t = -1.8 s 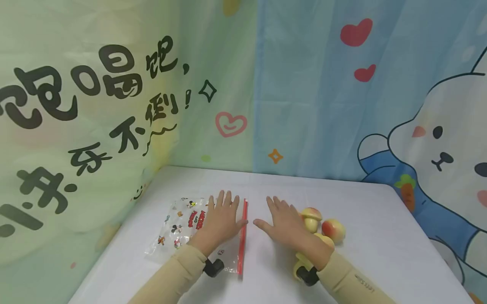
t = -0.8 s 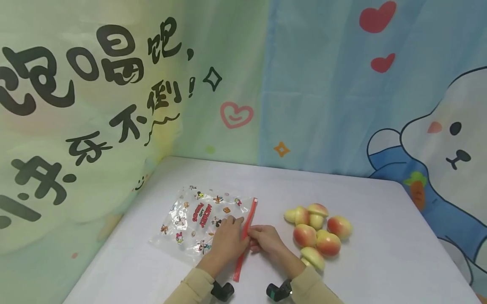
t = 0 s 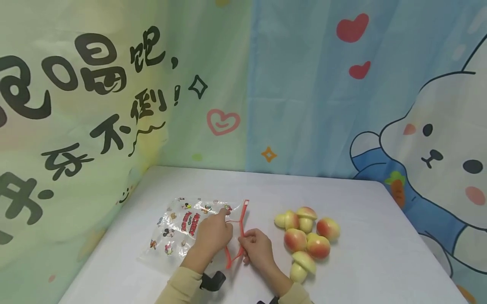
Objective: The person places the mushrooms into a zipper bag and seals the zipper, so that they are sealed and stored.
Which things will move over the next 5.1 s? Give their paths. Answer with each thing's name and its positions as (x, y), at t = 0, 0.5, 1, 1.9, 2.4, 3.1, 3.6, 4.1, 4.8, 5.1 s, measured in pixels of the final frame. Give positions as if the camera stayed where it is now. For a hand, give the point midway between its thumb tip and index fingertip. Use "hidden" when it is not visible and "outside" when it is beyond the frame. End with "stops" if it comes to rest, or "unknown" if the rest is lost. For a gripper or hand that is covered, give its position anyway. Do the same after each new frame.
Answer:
clear printed zipper bag: (195, 231) (195, 222) (196, 221) (198, 221) (199, 223) stops
yellow and red toy mushroom: (302, 266) (302, 266) (302, 266) (302, 266) (302, 266) (298, 270) (285, 263) (258, 224) (243, 224) (240, 224)
left hand: (234, 216) (224, 203) (225, 209) (238, 208) (241, 210) (241, 208) (242, 209) (243, 208) (241, 214) (238, 217)
right hand: (247, 234) (252, 236) (251, 230) (252, 224) (272, 222) (300, 261) (289, 254) (267, 220) (250, 218) (247, 218)

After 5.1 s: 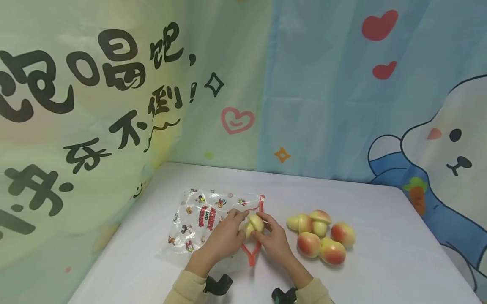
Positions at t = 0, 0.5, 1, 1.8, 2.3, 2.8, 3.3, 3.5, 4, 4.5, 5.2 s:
yellow and red toy mushroom: (253, 225) (248, 229) (246, 232) (245, 237) (245, 237) (245, 237) (245, 237) (245, 237) (245, 237) (245, 237) hidden
yellow and red toy mushroom: (332, 252) (332, 252) (332, 252) (332, 252) (333, 251) (331, 251) (336, 256) (338, 255) (298, 243) (264, 239) (249, 238)
left hand: (252, 218) (245, 215) (246, 221) (244, 220) (244, 220) (245, 221) (243, 222) (240, 219) (239, 219) (239, 219) (244, 221)
right hand: (260, 219) (254, 223) (257, 228) (330, 232) (341, 243) (335, 245) (342, 250) (341, 251) (302, 241) (270, 238) (255, 235)

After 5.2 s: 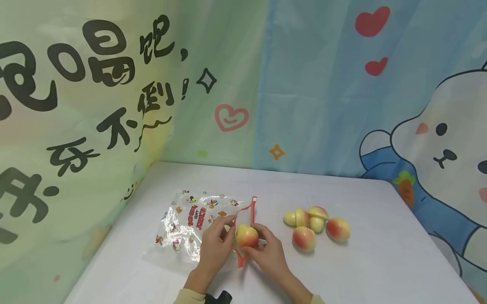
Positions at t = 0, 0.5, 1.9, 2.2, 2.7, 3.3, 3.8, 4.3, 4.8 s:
yellow and red toy mushroom: (304, 239) (304, 239) (304, 239) (304, 239) (305, 239) (307, 240) (305, 240) (275, 239) (257, 238)
right hand: (253, 234) (249, 233) (289, 219) (311, 220) (311, 230) (308, 235) (308, 235) (278, 235) (261, 236)

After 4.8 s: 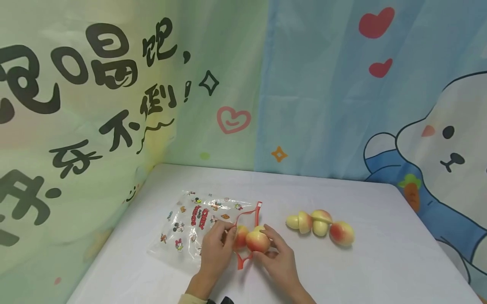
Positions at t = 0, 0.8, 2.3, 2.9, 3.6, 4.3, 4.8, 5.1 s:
yellow and red toy mushroom: (258, 241) (248, 239) (241, 242) stops
yellow and red toy mushroom: (342, 234) (342, 234) (342, 234) (342, 234) (345, 234) (360, 232) (333, 228) (300, 232)
right hand: (262, 239) (252, 235) (320, 219) (351, 223) (346, 228) (362, 226) (336, 225) (305, 232)

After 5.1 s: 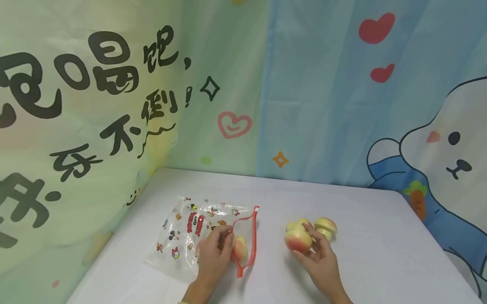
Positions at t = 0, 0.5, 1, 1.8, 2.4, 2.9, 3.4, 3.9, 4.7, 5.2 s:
yellow and red toy mushroom: (298, 239) (267, 245) (251, 246) (242, 251) stops
right hand: (304, 239) (272, 246) (256, 246) (247, 249) (252, 246) (297, 224) (334, 224) (331, 222) (342, 228) (336, 223)

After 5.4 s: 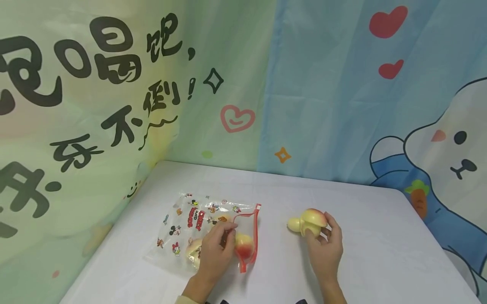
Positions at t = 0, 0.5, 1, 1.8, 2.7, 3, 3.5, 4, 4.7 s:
yellow and red toy mushroom: (313, 222) (272, 231) (258, 242) (244, 250) stops
yellow and red toy mushroom: (297, 225) (297, 225) (297, 225) (297, 225) (297, 225) (297, 225) (297, 225) (299, 225) (262, 245)
right hand: (320, 219) (279, 229) (265, 237) (252, 247) (269, 234) (301, 222) (309, 220) (306, 220) (270, 239)

